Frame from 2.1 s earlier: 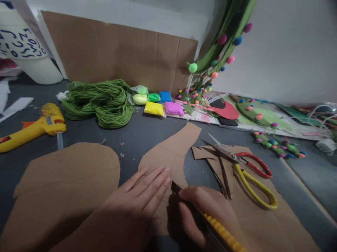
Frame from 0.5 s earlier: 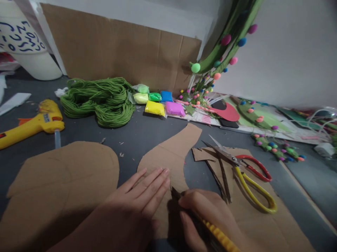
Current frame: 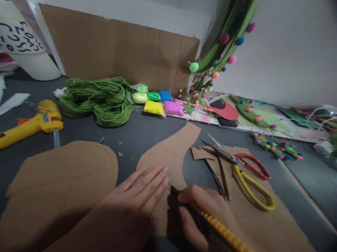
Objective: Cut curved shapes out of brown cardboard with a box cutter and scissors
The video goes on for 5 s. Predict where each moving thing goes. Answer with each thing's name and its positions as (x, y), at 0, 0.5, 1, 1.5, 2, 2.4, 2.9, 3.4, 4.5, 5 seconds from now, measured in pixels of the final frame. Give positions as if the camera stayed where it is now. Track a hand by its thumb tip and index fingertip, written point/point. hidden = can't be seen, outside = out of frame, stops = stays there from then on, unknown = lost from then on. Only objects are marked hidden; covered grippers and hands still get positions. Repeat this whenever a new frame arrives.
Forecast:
yellow box cutter: (220, 231) (271, 194) (246, 225) (238, 227) (226, 237) (233, 233) (233, 234) (231, 238) outside (244, 244)
left hand: (143, 212)/(169, 183) (148, 210)/(172, 183) (160, 210)/(170, 174) (166, 211)/(172, 168) (167, 211)/(174, 170) (166, 207)/(171, 171) (168, 207)/(172, 171) stops
right hand: (188, 206)/(185, 208) (200, 180)/(200, 178) (194, 207)/(191, 203) (187, 200)/(184, 197) (181, 204)/(179, 203) (184, 204)/(182, 204) (183, 203)/(181, 205) (183, 206)/(180, 205) (187, 212)/(182, 213) (187, 212)/(184, 213)

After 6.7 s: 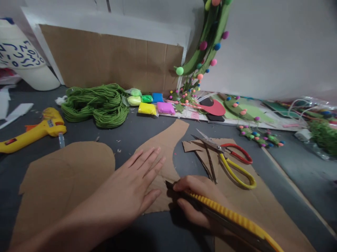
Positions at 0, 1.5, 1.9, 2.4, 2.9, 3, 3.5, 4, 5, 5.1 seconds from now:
yellow box cutter: (224, 216) (228, 222) (227, 221) (224, 223) (226, 225) (232, 223) (236, 223) (232, 221) (246, 214) (244, 214)
right hand: (183, 199)/(177, 196) (188, 201)/(181, 202) (187, 201)/(180, 202) (188, 202)/(180, 203) (189, 207)/(182, 210) (189, 204)/(181, 205) (193, 205)/(185, 209) (193, 209)/(186, 211) (198, 210)/(193, 208) (198, 210)/(193, 209)

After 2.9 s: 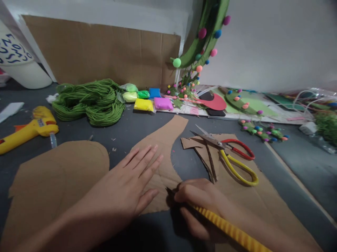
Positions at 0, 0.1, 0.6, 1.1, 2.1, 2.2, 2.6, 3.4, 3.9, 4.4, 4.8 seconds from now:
yellow box cutter: (224, 228) (230, 225) (234, 225) (231, 223) (245, 216) (243, 215) (243, 215) (225, 217) (230, 221) (233, 226) (228, 229)
right hand: (186, 208)/(178, 212) (186, 205)/(177, 207) (189, 206)/(181, 211) (190, 210)/(183, 212) (195, 211)/(189, 210) (195, 212)/(189, 211) (191, 207)/(184, 206) (187, 204)/(180, 203) (189, 204)/(181, 205) (190, 209)/(180, 211) (189, 211)/(179, 213)

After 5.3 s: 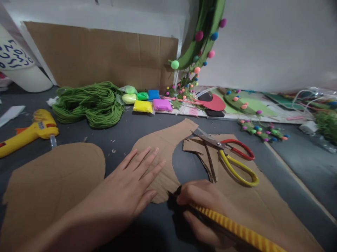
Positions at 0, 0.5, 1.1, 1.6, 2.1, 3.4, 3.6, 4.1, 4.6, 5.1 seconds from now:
yellow box cutter: (232, 228) (239, 197) (224, 180) (208, 165) (184, 169) (180, 179) (176, 180) (176, 182) (180, 181) (179, 182)
curved cardboard piece with narrow neck: (160, 156) (159, 156) (158, 174) (158, 182) (149, 183) (147, 176) stops
left hand: (154, 188)/(166, 164) (148, 180)/(153, 151) (148, 196)/(154, 166) (147, 209)/(153, 164) (146, 215)/(146, 165) (155, 204)/(146, 168) (158, 206)/(146, 169) stops
right hand: (191, 211)/(180, 211) (193, 178)/(190, 172) (181, 172)/(180, 170) (167, 155)/(167, 155) (149, 161)/(149, 162) (151, 164)/(149, 163) (150, 164)/(147, 166) (151, 165)/(148, 167) (153, 166)/(150, 166) (152, 169)/(149, 170)

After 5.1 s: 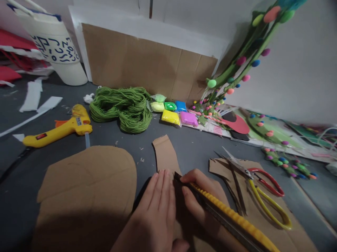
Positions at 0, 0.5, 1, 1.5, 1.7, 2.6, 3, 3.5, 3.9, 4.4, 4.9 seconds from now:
yellow box cutter: (221, 212) (223, 212) (224, 210) (226, 215) (224, 215) (226, 221) (229, 222) (232, 224) (232, 221) (234, 226) (229, 225)
right hand: (184, 188)/(182, 189) (186, 189)/(184, 187) (187, 187)/(185, 187) (189, 191)/(186, 191) (187, 190)/(184, 190) (189, 195)/(187, 197) (193, 195)/(190, 198) (191, 200)/(187, 197) (193, 198)/(191, 196) (194, 199)/(190, 198) (193, 199)/(190, 199)

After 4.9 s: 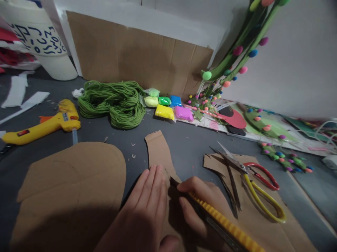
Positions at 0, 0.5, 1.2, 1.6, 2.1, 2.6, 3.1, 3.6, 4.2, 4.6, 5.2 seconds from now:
yellow box cutter: (220, 222) (220, 222) (222, 225) (221, 221) (217, 221) (219, 223) (251, 191) (220, 200) (211, 196) (197, 201) (199, 202)
curved cardboard piece with narrow neck: (169, 194) (169, 193) (170, 194) (170, 192) (168, 192) (169, 192) (170, 201) (170, 202) (169, 197) (167, 197) (168, 200)
left hand: (178, 229)/(169, 181) (179, 226)/(167, 182) (179, 228)/(168, 182) (183, 230)/(167, 182) (168, 209)/(164, 179) (178, 228)/(165, 180) (178, 224)/(165, 190) (169, 216)/(163, 193) (155, 203)/(163, 187) (157, 207)/(167, 186) (155, 203)/(167, 186)
right hand: (185, 196)/(181, 195) (188, 198)/(184, 199) (190, 201)/(186, 202) (190, 203)/(182, 204) (189, 201)/(186, 201) (190, 206)/(184, 209) (195, 184)/(193, 192) (173, 174)/(171, 176) (173, 175)/(172, 174) (167, 178)/(167, 179) (167, 178)/(167, 183)

